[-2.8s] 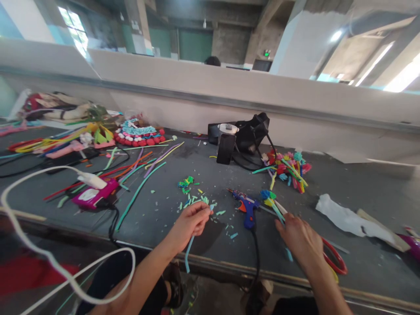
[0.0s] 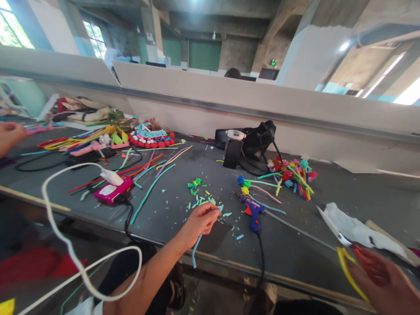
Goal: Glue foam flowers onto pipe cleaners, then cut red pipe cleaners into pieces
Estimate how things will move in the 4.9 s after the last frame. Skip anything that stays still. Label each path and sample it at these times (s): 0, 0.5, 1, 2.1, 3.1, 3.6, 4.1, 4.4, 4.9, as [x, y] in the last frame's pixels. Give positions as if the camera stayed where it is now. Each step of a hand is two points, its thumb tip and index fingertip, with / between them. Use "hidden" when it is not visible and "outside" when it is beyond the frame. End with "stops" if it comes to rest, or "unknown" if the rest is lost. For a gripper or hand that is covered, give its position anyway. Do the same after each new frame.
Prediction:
light blue pipe cleaner: [198, 242] [196, 242] [197, 244] [196, 257] [216, 235] [224, 226] stops
bunch of long red and orange pipe cleaners: [123, 172] [123, 172] [123, 172] [123, 172] [123, 172] [123, 172] [122, 175] [137, 154] [133, 139]
left hand: [222, 211]/[217, 216] [218, 209]/[216, 216] [219, 207]/[215, 218] [227, 213]/[228, 219] [240, 216]/[238, 218] [173, 165]/[174, 165] [150, 164]/[144, 162] [151, 152]/[152, 149] [149, 136]/[145, 134]

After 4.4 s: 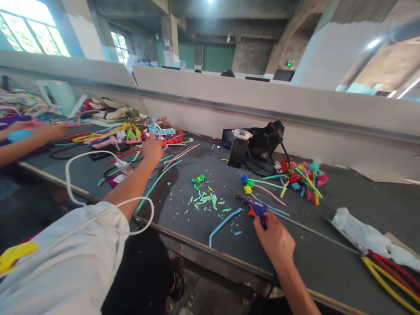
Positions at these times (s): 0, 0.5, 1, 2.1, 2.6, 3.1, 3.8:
bunch of long red and orange pipe cleaners: [148, 148] [144, 133] [206, 150] [211, 135] [212, 139] [202, 134] [201, 169]
left hand: [160, 147]/[161, 144] [159, 131]/[156, 129] [206, 152]/[209, 149] [215, 140]/[214, 138] [216, 143]/[214, 141] [208, 138]/[206, 137] [214, 178]/[217, 178]

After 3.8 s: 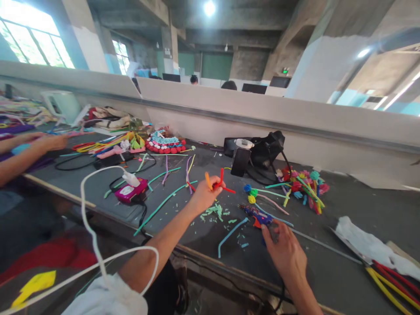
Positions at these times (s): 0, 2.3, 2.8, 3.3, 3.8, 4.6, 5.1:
bunch of long red and orange pipe cleaners: [211, 185] [208, 143] [193, 138] [190, 136] [256, 207] [246, 238] [195, 191]
short red pipe cleaner pieces: [226, 188] hidden hidden [192, 128] [264, 205] [264, 239] [214, 263]
left hand: [221, 189]/[223, 189] [208, 147]/[206, 145] [196, 144]/[196, 145] [195, 139]/[195, 143] [246, 206]/[255, 203] [234, 229]/[240, 232] [206, 192]/[206, 175]

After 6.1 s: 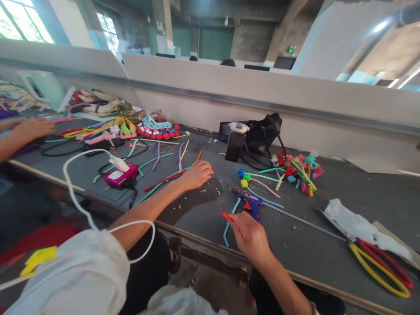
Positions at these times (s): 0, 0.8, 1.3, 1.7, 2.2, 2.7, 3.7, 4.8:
light blue pipe cleaner: [230, 220] [230, 220] [230, 220] [230, 220] [230, 220] [230, 220] [235, 201] [208, 201]
blue hot glue gun: [252, 203] [252, 203] [252, 203] [252, 203] [253, 204] [253, 202] [289, 201] [265, 219]
short red pipe cleaner pieces: [227, 217] [210, 198] [224, 218] [226, 212] [214, 197] [211, 200] [205, 197] [205, 197]
left hand: [213, 178]/[215, 178] [211, 204]/[207, 210] [220, 218]/[214, 221] [222, 210]/[226, 202] [211, 200]/[215, 201] [205, 199]/[212, 199] [240, 207]/[233, 202] [230, 191]/[226, 197]
right hand: [232, 221]/[227, 222] [264, 212]/[259, 212] [238, 220]/[232, 219] [234, 216]/[230, 216] [259, 207]/[260, 205] [257, 211]/[258, 209] [287, 212]/[282, 212] [253, 222]/[253, 220]

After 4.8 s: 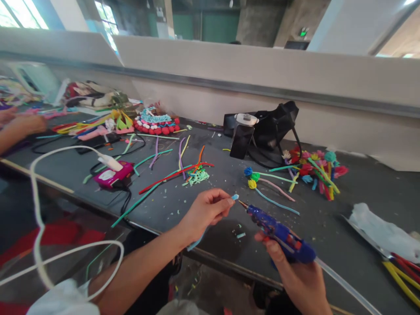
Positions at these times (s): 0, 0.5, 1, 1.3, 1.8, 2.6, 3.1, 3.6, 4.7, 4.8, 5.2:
light blue pipe cleaner: [209, 223] [214, 221] [234, 235] [235, 235] [236, 235] [222, 207] [221, 208] [221, 209] [221, 208] [221, 208] [208, 186]
blue hot glue gun: [281, 234] [296, 236] [333, 226] [290, 234] [293, 240] [284, 239] [284, 239] [285, 240] [285, 237] [286, 237] [303, 231]
left hand: [237, 200]/[232, 206] [241, 212]/[236, 215] [251, 231]/[250, 239] [250, 237]/[252, 245] [252, 236]/[251, 244] [231, 205]/[233, 207] [231, 207]/[233, 210] [231, 208]/[234, 210] [230, 208]/[234, 211] [230, 208]/[234, 211] [216, 185]/[215, 190]
right hand: [266, 240]/[265, 234] [268, 238]/[271, 234] [287, 220]/[294, 219] [256, 232]/[256, 230] [258, 231]/[259, 231] [262, 243]/[265, 243] [261, 242]/[271, 255] [262, 240]/[273, 259] [263, 238]/[271, 253] [264, 239]/[273, 256] [275, 231]/[276, 238]

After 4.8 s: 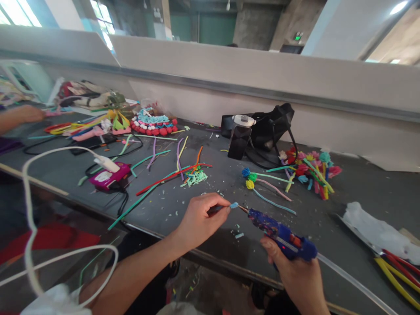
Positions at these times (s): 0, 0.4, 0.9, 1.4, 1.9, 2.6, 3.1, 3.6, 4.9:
light blue pipe cleaner: [220, 209] [207, 186] [199, 171] [198, 171] [232, 201] [233, 206] [235, 209] [244, 217] [248, 225]
blue hot glue gun: [283, 236] [299, 230] [297, 232] [291, 227] [282, 221] [287, 227] [298, 226] [299, 228] [291, 227]
small mint green piece: hidden hidden hidden hidden [249, 216] [251, 217] [263, 216] [260, 222] [255, 225]
left hand: [228, 208]/[232, 211] [214, 186]/[214, 190] [202, 176]/[199, 180] [206, 173]/[199, 178] [254, 208]/[244, 213] [254, 210]/[244, 217] [255, 216]/[244, 221] [249, 218]/[250, 230] [248, 228]/[247, 243]
right hand: [262, 238]/[271, 255] [272, 231]/[273, 237] [272, 232]/[273, 233] [269, 228]/[270, 230] [254, 220]/[259, 217] [256, 220]/[262, 219] [268, 218]/[274, 219] [267, 224]/[271, 222] [262, 223]/[263, 224]

